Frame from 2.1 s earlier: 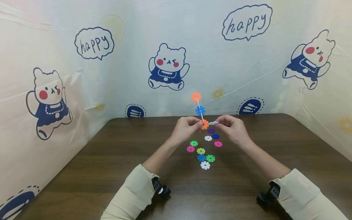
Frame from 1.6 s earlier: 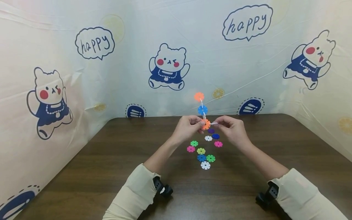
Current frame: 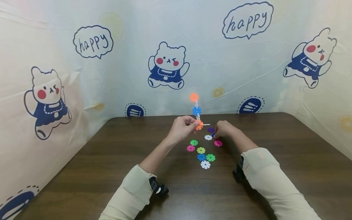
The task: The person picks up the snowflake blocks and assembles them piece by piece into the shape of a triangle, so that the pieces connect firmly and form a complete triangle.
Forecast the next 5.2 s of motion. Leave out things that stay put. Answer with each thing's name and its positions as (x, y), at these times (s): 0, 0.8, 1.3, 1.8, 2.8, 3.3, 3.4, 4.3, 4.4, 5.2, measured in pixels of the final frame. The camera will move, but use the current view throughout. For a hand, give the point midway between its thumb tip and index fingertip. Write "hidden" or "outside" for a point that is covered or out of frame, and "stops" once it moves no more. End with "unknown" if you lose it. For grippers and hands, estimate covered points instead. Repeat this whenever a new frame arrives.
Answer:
dark blue snowflake block: (215, 136) (214, 135) (215, 134) (215, 132) (219, 126) (219, 128) (218, 127) (213, 128) (213, 128) (208, 124)
right hand: (210, 136) (211, 136) (213, 134) (213, 130) (217, 126) (217, 127) (216, 127) (211, 128) stops

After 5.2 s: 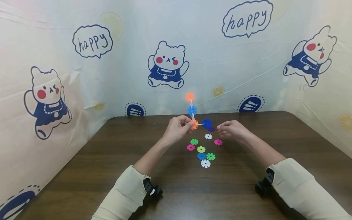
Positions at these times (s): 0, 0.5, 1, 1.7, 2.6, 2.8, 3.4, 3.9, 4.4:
pink snowflake block: (218, 142) (218, 142) (218, 142) (218, 142) (217, 130) (217, 126) (218, 123) (217, 121) (216, 121)
right hand: (213, 129) (213, 136) (214, 141) (216, 143) (214, 130) (215, 127) (215, 123) stops

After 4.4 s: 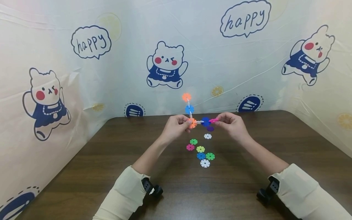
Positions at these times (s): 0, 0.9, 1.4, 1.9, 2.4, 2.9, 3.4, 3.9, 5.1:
orange, light blue and white snowflake block chain: (189, 109) (189, 107) (183, 104) (183, 103) (183, 103) (181, 104) (182, 104) (182, 105) (184, 107)
white snowflake block: (200, 122) (199, 120) (194, 116) (194, 115) (195, 115) (192, 116) (193, 116) (193, 117) (195, 119)
dark blue snowflake block: (206, 122) (205, 120) (200, 116) (200, 115) (201, 114) (198, 115) (198, 115) (198, 116) (201, 118)
pink snowflake block: (214, 121) (213, 119) (208, 115) (208, 114) (208, 113) (205, 113) (206, 114) (206, 116) (208, 118)
purple snowflake block: (210, 129) (210, 129) (210, 129) (210, 129) (210, 128) (211, 127) (213, 127) (220, 125) (219, 114)
left hand: (186, 124) (186, 121) (180, 118) (181, 117) (181, 117) (179, 117) (180, 118) (179, 119) (181, 121)
right hand: (211, 122) (208, 121) (206, 119) (206, 126) (207, 127) (207, 128) (211, 126) (218, 124) (216, 115)

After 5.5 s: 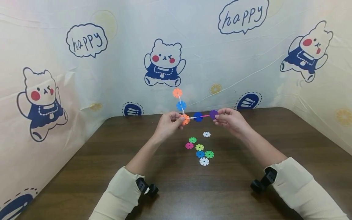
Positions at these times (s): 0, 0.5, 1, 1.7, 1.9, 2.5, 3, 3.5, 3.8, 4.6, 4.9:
orange, light blue and white snowflake block chain: (181, 106) (182, 106) (182, 108) (182, 107) (183, 114) (173, 118) (169, 120) (165, 121) stops
dark blue snowflake block: (199, 117) (199, 117) (199, 118) (199, 117) (197, 120) (190, 122) (187, 123) (182, 122) stops
pink snowflake block: (206, 116) (206, 116) (205, 116) (207, 115) (204, 117) (197, 119) (194, 120) (190, 120) stops
purple snowflake block: (214, 114) (213, 114) (210, 115) (212, 113) (210, 115) (203, 118) (200, 118) (195, 118) stops
left hand: (179, 120) (180, 120) (180, 121) (178, 118) (179, 112) (194, 121) (191, 122) (186, 123) stops
right hand: (211, 116) (209, 115) (208, 116) (209, 114) (208, 115) (200, 118) (198, 117) (199, 123) (201, 133) stops

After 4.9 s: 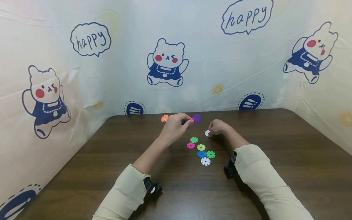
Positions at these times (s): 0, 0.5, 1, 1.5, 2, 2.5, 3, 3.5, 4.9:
pink snowflake block: (192, 119) (191, 120) (194, 122) (196, 125) (197, 127) (197, 126) (195, 124) (192, 124) (186, 123)
white snowflake block: (208, 133) (208, 118) (211, 117) (209, 117) (208, 118) (207, 115) (206, 114) (202, 114) (196, 114)
right hand: (205, 133) (204, 118) (207, 116) (205, 116) (204, 118) (203, 116) (202, 115) (203, 126) (206, 153)

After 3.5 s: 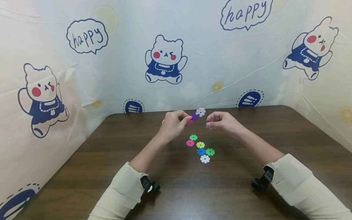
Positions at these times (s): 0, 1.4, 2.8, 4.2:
white snowflake block: (201, 112) (194, 112) (196, 115) (202, 120)
green snowflake block: (210, 152) (209, 152) (210, 137) (209, 117)
left hand: (186, 120) (180, 120) (182, 123) (187, 127)
right hand: (202, 124) (205, 151) (208, 137) (207, 117)

